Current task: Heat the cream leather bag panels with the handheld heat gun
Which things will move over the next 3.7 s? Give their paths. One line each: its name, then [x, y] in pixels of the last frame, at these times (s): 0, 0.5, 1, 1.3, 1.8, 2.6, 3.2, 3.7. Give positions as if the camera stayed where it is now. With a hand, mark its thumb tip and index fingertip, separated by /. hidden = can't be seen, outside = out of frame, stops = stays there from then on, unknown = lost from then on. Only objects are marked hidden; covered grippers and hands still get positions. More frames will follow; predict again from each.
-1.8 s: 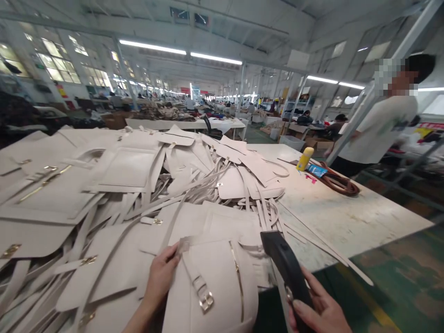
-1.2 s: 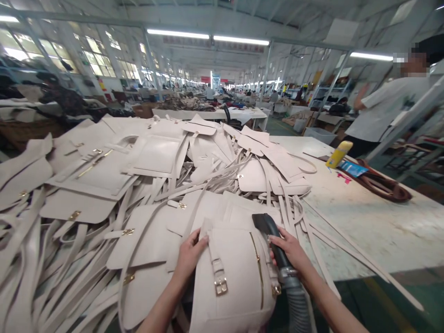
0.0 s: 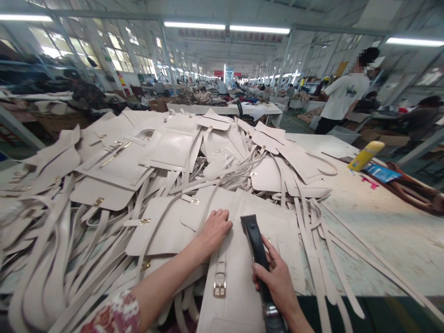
black handheld heat gun with hose: [257, 252] [254, 250] [253, 248] [248, 260] [245, 256] [237, 244] [277, 255] [245, 261]
cream leather bag panel with zipper and buckles: [236, 282] [236, 285] [232, 285] [231, 288] [229, 290] [227, 295] [200, 236] [196, 250]
left hand: [228, 229]/[229, 233] [233, 234]/[234, 238] [222, 231]/[218, 219] [213, 244]/[207, 220] [211, 247]/[206, 225] [211, 241]/[206, 222] [179, 187]/[178, 177] [155, 255]/[152, 241]
right hand: [253, 261]/[262, 236] [250, 262]/[257, 236] [250, 262]/[258, 237] [253, 289]/[250, 252] [246, 276]/[246, 246] [240, 262]/[239, 233] [280, 279]/[283, 252] [249, 286]/[250, 257]

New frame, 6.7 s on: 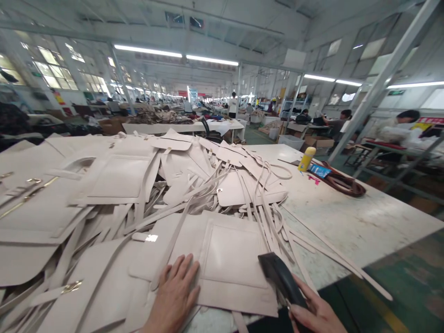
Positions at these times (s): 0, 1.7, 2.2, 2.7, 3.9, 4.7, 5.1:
black handheld heat gun with hose: [283, 281] [302, 307] [269, 297] [247, 317] outside [206, 263] [207, 231]
cream leather bag panel with zipper and buckles: [208, 259] [190, 269] [184, 268] [181, 280] [182, 287] [175, 291] [179, 285]
left hand: [193, 287]/[200, 266] [221, 240]/[219, 225] [221, 241]/[219, 228] [175, 259]/[184, 246] [162, 263]/[173, 253] [162, 263]/[173, 254] [168, 264]/[175, 253]
right hand: [294, 302]/[287, 276] outside/[303, 294] [275, 319]/[274, 285] outside/[251, 307] outside [202, 264]/[205, 253] [202, 229]/[204, 223]

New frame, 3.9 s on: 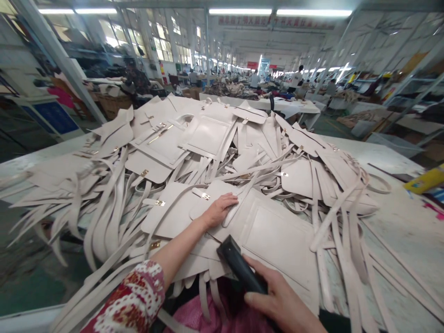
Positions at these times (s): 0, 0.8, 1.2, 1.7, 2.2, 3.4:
black handheld heat gun with hose: [241, 268] [272, 225] [275, 201] [291, 235] [274, 223] [276, 226]
cream leather bag panel with zipper and buckles: [250, 231] [244, 232] [248, 230] [244, 233] [242, 239] [244, 243]
left hand: [232, 207]/[240, 204] [232, 207]/[240, 205] [236, 210]/[242, 205] [247, 199]/[248, 196] [247, 202]/[252, 200] [247, 212]/[251, 210]
right hand: [254, 301]/[241, 259] [271, 224]/[269, 217] [273, 196]/[271, 193] [293, 248]/[296, 234] [272, 227]/[273, 213] [276, 227]/[270, 217]

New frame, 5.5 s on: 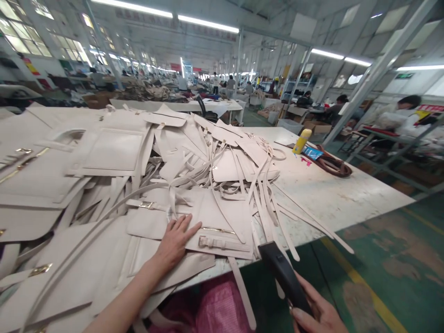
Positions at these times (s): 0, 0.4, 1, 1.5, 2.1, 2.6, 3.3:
black handheld heat gun with hose: [284, 275] [264, 241] [261, 224] [256, 229] [239, 213] [198, 203] [198, 224]
cream leather bag panel with zipper and buckles: [194, 220] [192, 226] [189, 244] [190, 242] [189, 247] [178, 250] [178, 254]
left hand: [181, 237]/[200, 223] [178, 246]/[199, 230] [177, 274]/[188, 254] [178, 272]/[187, 253] [170, 281]/[188, 261] [159, 298]/[175, 256] [148, 293]/[155, 246]
right hand: [294, 307]/[289, 274] [264, 249]/[265, 233] [260, 224]/[257, 214] [257, 239]/[255, 222] [235, 218]/[237, 204] [193, 202]/[193, 202] [193, 227]/[194, 213]

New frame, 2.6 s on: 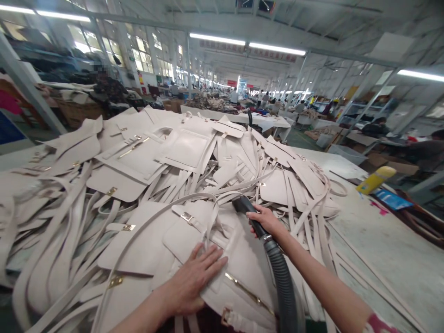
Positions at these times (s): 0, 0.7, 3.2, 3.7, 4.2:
black handheld heat gun with hose: [252, 216] [251, 238] hidden hidden [263, 274]
cream leather bag panel with zipper and buckles: [222, 254] [223, 259] [285, 157] [293, 164] [293, 164]
left hand: [208, 297]/[227, 262] [202, 287]/[215, 244] [287, 172]/[295, 164] [233, 264]/[237, 238] [234, 261]/[236, 236]
right hand: [248, 213]/[246, 211] [248, 240]/[248, 225] unknown

